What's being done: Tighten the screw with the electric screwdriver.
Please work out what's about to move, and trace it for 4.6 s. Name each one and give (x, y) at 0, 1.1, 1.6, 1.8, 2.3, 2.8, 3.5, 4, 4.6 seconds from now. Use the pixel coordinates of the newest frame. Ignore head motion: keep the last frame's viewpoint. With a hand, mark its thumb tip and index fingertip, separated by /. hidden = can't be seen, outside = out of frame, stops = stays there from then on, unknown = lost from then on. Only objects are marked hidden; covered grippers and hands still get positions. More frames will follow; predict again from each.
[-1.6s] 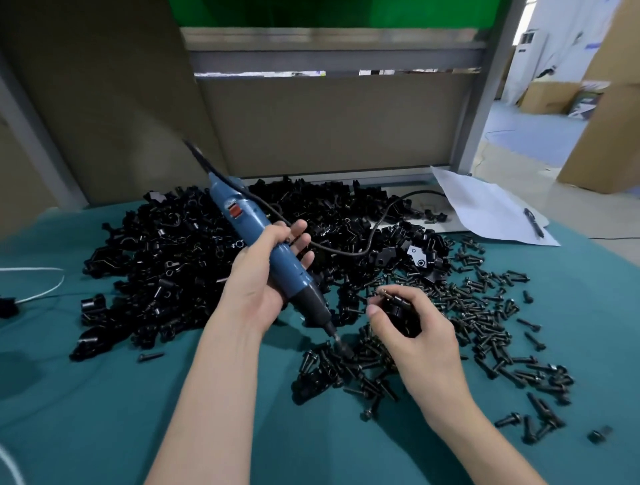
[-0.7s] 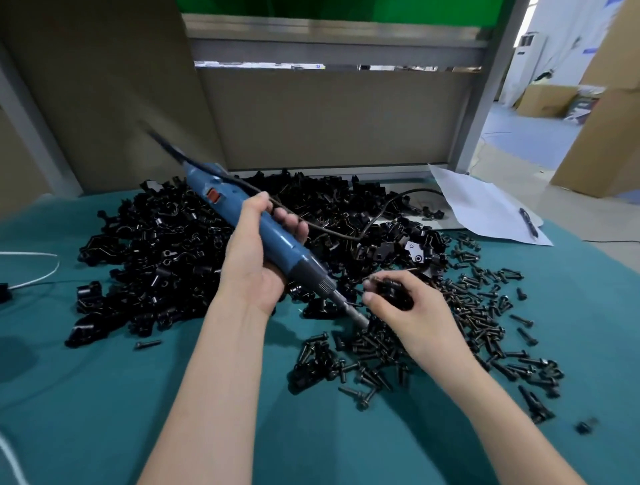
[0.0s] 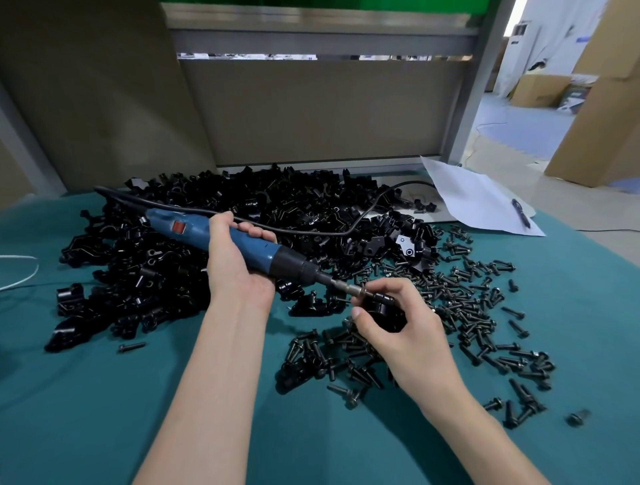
blue electric screwdriver: (250, 251) (261, 264) (259, 262) (255, 262) (243, 239) (249, 230) (250, 243) (261, 248) (255, 248)
black plastic clamp with screws: (384, 311) (385, 318) (384, 317) (378, 317) (375, 307) (380, 310) (377, 323) (372, 335) (361, 339)
left hand: (244, 209)/(239, 224) (262, 233)/(253, 242) (259, 231)/(250, 239) (251, 229)/(250, 237) (230, 207)/(233, 215) (235, 197)/(237, 212) (249, 201)/(245, 215) (265, 208)/(259, 220) (260, 213)/(253, 220)
right hand: (352, 310)/(364, 291) (353, 321)/(368, 308) (351, 324)/(362, 304) (346, 328)/(352, 306) (349, 312)/(351, 290) (341, 318)/(351, 296) (340, 331)/(356, 316) (342, 343)/(362, 335) (336, 346)/(345, 334)

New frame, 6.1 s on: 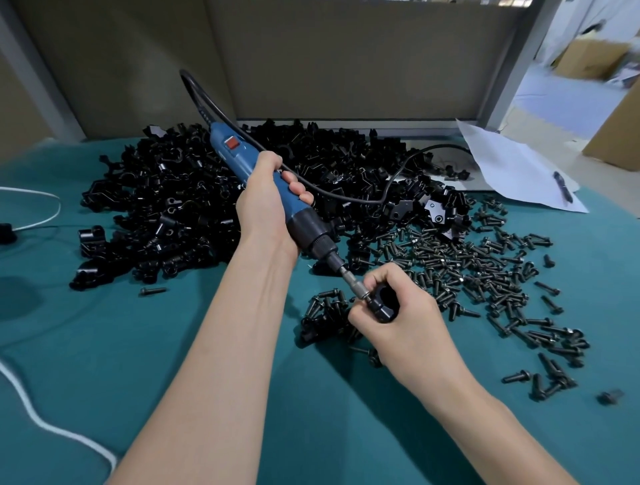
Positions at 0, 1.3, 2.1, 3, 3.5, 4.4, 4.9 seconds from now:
blue electric screwdriver: (281, 198) (288, 207) (239, 192) (295, 191) (296, 186) (259, 212) (289, 221)
black plastic clamp with screws: (382, 303) (388, 302) (428, 286) (410, 310) (394, 313) (412, 297) (471, 286)
left hand: (291, 162)/(281, 171) (297, 175)/(289, 184) (239, 153)/(234, 166) (303, 146)/(295, 163) (308, 154)/(299, 159) (257, 179)/(254, 188) (285, 180)/(270, 174)
right hand: (351, 307)/(363, 299) (358, 306)/(371, 298) (403, 245)/(402, 270) (386, 264)/(386, 288) (386, 267)/(380, 290) (413, 247)/(400, 273) (448, 242)/(461, 259)

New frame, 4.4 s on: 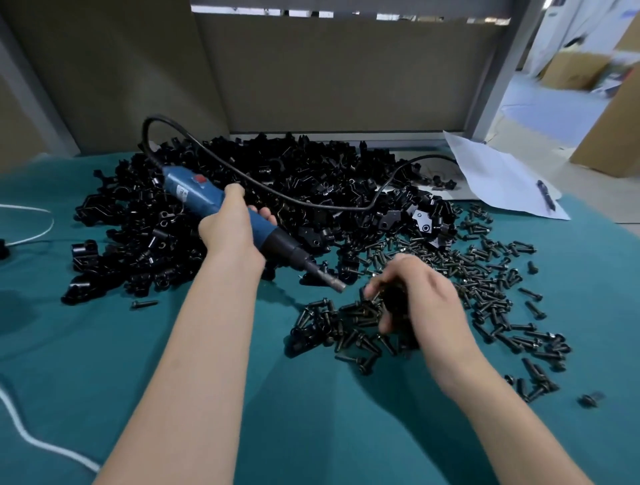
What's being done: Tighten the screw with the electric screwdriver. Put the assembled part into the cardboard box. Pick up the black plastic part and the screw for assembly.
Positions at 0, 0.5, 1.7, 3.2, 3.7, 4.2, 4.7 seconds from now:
blue electric screwdriver: (250, 224) (279, 233) (275, 237) stops
black plastic clamp with screws: (397, 305) (453, 294) hidden hidden hidden hidden hidden
black plastic clamp body: hidden hidden hidden (435, 246) (437, 263) (433, 266) (385, 281)
left hand: (247, 192)/(245, 201) (275, 193)/(261, 187) outside (300, 246)/(303, 231) (347, 245)/(353, 235) (360, 228)/(352, 247) (339, 273)/(340, 246)
right hand: (397, 256)/(385, 282) (430, 252)/(442, 268) outside (447, 223)/(430, 234) (454, 232)/(413, 237) (452, 235)/(417, 245) (390, 259)/(366, 254)

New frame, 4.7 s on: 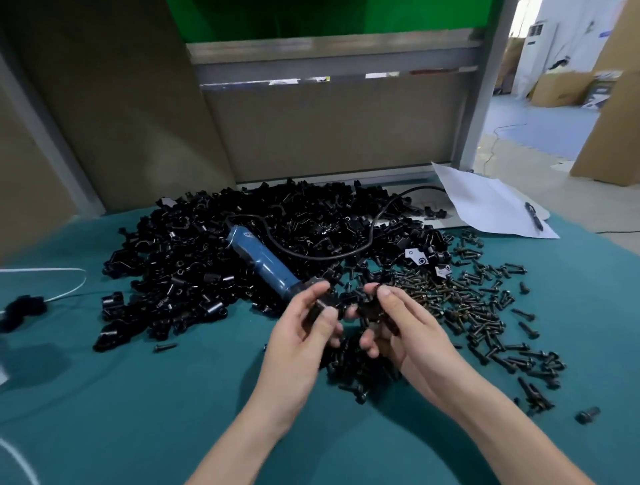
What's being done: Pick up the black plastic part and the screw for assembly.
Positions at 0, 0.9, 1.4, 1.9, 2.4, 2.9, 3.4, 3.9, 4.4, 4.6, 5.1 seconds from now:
black plastic clamp body: (376, 312) (350, 316) (355, 318) (412, 284) (407, 287) (352, 337) (346, 340) stops
small black plastic clamp cap: (325, 303) (342, 311) (348, 313) (406, 275) (404, 276) (339, 332) (333, 337) stops
left hand: (333, 308)/(333, 284) (352, 319)/(349, 293) (356, 327)/(350, 291) (343, 372)/(342, 353) (367, 388)/(362, 380) (315, 330)/(319, 321) (316, 327)/(325, 325) (311, 322)/(324, 333) (313, 323)/(320, 320) (313, 323)/(325, 335) (310, 321)/(321, 339)
right hand: (378, 292)/(358, 289) (356, 310)/(343, 292) (361, 310)/(344, 300) (420, 270)/(397, 274) (414, 273)/(397, 275) (330, 344)/(327, 323) (324, 351)/(317, 333) (327, 348)/(322, 330) stops

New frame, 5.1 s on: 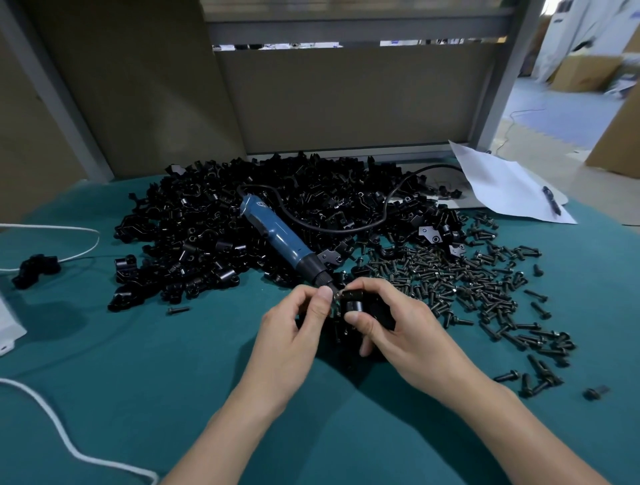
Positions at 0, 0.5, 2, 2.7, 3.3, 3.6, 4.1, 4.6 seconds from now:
black plastic clamp body: (364, 307) (365, 309) (480, 253) (440, 259) (437, 265) (434, 267) (434, 276) (433, 276)
small black plastic clamp cap: (351, 303) (352, 306) (470, 243) (435, 253) (432, 260) (429, 262) hidden hidden
dark metal screw: (336, 295) (339, 299) (463, 243) (445, 245) (430, 248) (429, 248) (426, 252) hidden
dark metal screw: hidden hidden hidden (422, 244) (424, 257) (418, 254) (420, 272) (421, 268)
left hand: (328, 288)/(337, 307) (338, 305)/(342, 300) (402, 277)/(401, 276) (420, 243)/(423, 237) (426, 257)/(423, 257) (421, 257)/(421, 262) (420, 274)/(431, 270) (424, 272)/(420, 274)
right hand: (346, 317)/(341, 294) (344, 317)/(340, 298) (493, 234)/(467, 237) (443, 249)/(426, 249) (442, 250)/(420, 252) (439, 251)/(418, 253) (436, 251)/(416, 251) (434, 255)/(419, 249)

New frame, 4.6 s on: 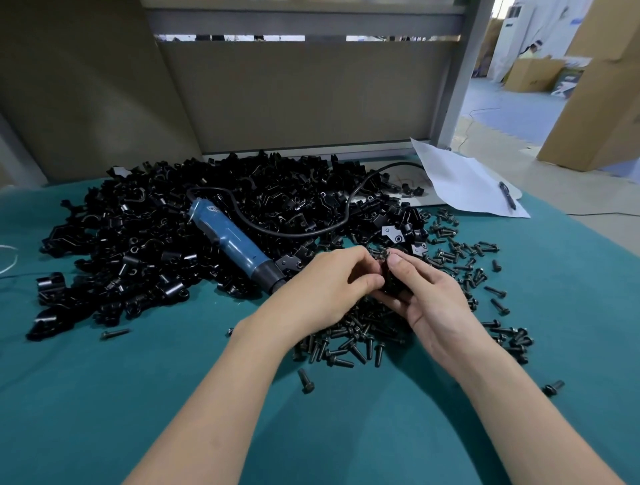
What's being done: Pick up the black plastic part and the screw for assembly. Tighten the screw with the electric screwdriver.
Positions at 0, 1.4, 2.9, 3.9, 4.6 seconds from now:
blue electric screwdriver: (243, 251) (243, 251) (243, 251) (257, 211) (263, 241)
left hand: (385, 276)/(380, 277) (384, 278)/(382, 275) (377, 277)/(376, 272) (259, 168)/(258, 182) (257, 205)/(256, 219)
right hand: (393, 258)/(379, 252) (393, 256)/(381, 247) (392, 258)/(381, 249) (363, 275)/(375, 255) (360, 281)/(367, 261)

